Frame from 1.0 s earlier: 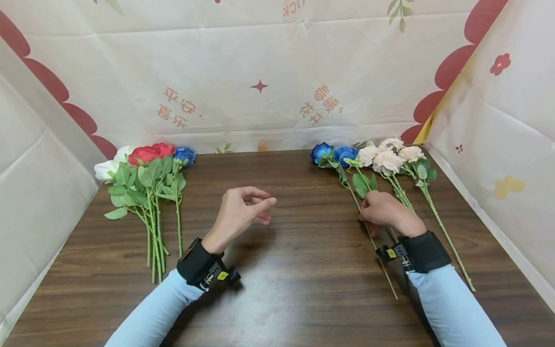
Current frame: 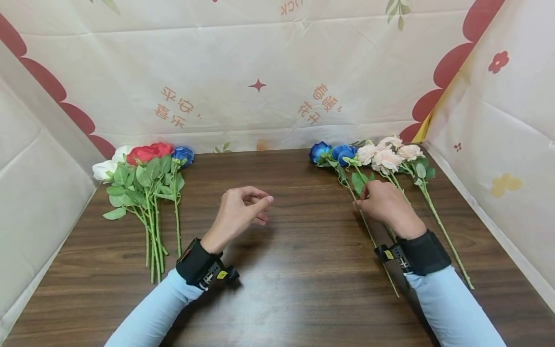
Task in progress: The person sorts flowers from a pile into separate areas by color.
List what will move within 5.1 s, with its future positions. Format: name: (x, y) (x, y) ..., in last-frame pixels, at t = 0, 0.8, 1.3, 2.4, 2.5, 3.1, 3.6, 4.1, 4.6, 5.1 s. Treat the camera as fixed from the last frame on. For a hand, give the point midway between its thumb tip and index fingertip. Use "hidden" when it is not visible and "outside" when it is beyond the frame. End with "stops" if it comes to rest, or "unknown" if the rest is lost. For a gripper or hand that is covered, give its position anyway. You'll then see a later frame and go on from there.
blue rose: (176, 188) (176, 188) (176, 188) (177, 188) (177, 188) (173, 175) (208, 173) (255, 189) (268, 189) (272, 190)
left hand: (279, 199) (233, 188) (185, 194) (185, 201) (185, 200) (185, 180) (219, 178) (265, 193) (282, 198) (284, 199)
right hand: (366, 204) (320, 228) (306, 244) (300, 252) (300, 252) (301, 248) (301, 239) (295, 226) (284, 235) (289, 239)

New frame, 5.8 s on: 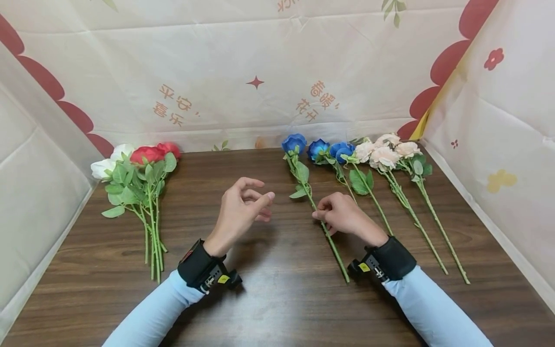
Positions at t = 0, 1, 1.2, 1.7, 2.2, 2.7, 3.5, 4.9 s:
blue rose: (307, 189) (326, 187) (327, 188) (321, 185) stops
red rose: (148, 189) (148, 189) (148, 189) (148, 189) (148, 189) (148, 189) (148, 189) (163, 177)
left hand: (277, 191) (279, 193) (279, 193) (278, 194) (252, 186) (202, 176) (150, 189) (169, 170)
right hand: (324, 218) (347, 211) (346, 212) (346, 208) (330, 212) (310, 228) (304, 238) (306, 228)

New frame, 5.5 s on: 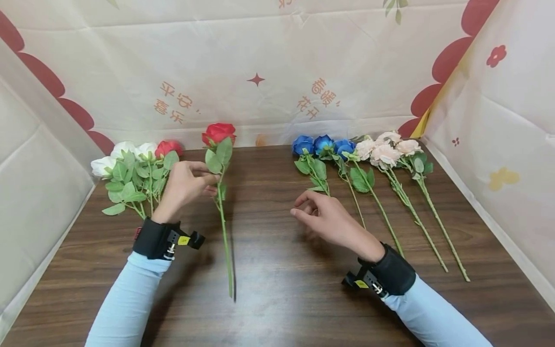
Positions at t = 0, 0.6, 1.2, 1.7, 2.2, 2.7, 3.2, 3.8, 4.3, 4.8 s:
red rose: (219, 188) (268, 206) (273, 205) (279, 196) (285, 182) stops
left hand: (227, 176) (275, 193) (279, 193) (271, 183) (274, 188) (273, 188) (274, 189) (267, 189) (182, 183) (169, 197)
right hand: (302, 210) (281, 223) (286, 237) (293, 222) (299, 201) (299, 197) (305, 191) (308, 208) stops

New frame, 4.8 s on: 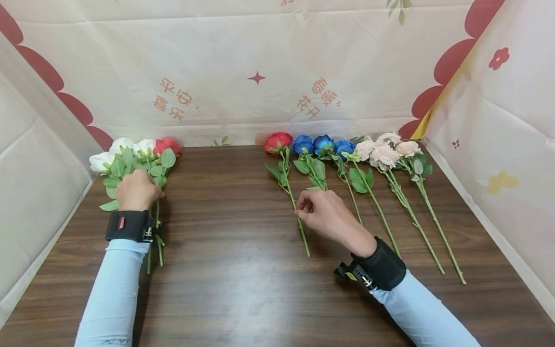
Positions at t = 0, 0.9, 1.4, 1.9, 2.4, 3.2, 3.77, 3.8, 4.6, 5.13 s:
red rose: (160, 177) (153, 165) (183, 165) (231, 175) (269, 188) (274, 188) (261, 179) (261, 179) (263, 180) (265, 181)
left hand: (167, 195) (162, 176) (193, 173) (242, 186) (280, 195) (278, 190) (215, 154) (213, 154) (202, 150) (206, 153)
right hand: (305, 213) (305, 212) (305, 211) (299, 213) (283, 223) (284, 227) (276, 207) (275, 206) (276, 204) (277, 201)

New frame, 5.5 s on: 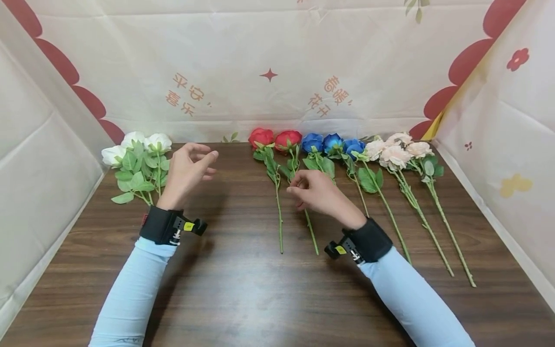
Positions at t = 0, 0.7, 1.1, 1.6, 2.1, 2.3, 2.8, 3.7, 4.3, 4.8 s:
white rose: (159, 178) (159, 178) (159, 178) (161, 177) (163, 175) (163, 171) (164, 155) (251, 165) (275, 176) (277, 178)
left hand: (222, 151) (188, 163) (165, 183) (167, 190) (166, 187) (166, 182) (172, 161) (260, 172) (283, 183) (285, 184)
right hand: (297, 191) (304, 196) (303, 197) (303, 199) (304, 199) (303, 199) (304, 198) (286, 207) (284, 215) (284, 216)

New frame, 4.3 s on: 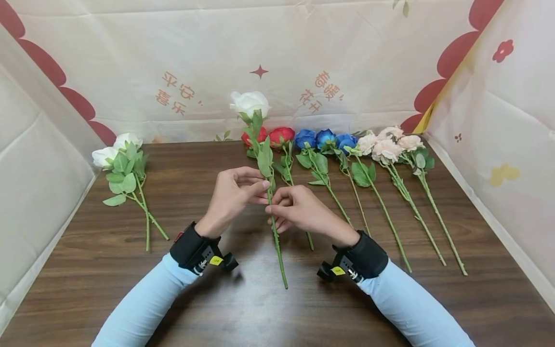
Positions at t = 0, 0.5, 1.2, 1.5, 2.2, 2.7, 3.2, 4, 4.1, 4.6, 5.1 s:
white rose: (267, 173) (269, 174) (247, 176) (242, 176) (237, 179) stops
left hand: (275, 180) (278, 181) (213, 144) (202, 141) (203, 141) (205, 142) (207, 144) (214, 149) (212, 150) (158, 171) (152, 194)
right hand: (277, 212) (278, 213) (259, 201) (253, 199) (250, 199) (251, 199) (248, 200) (279, 193) stops

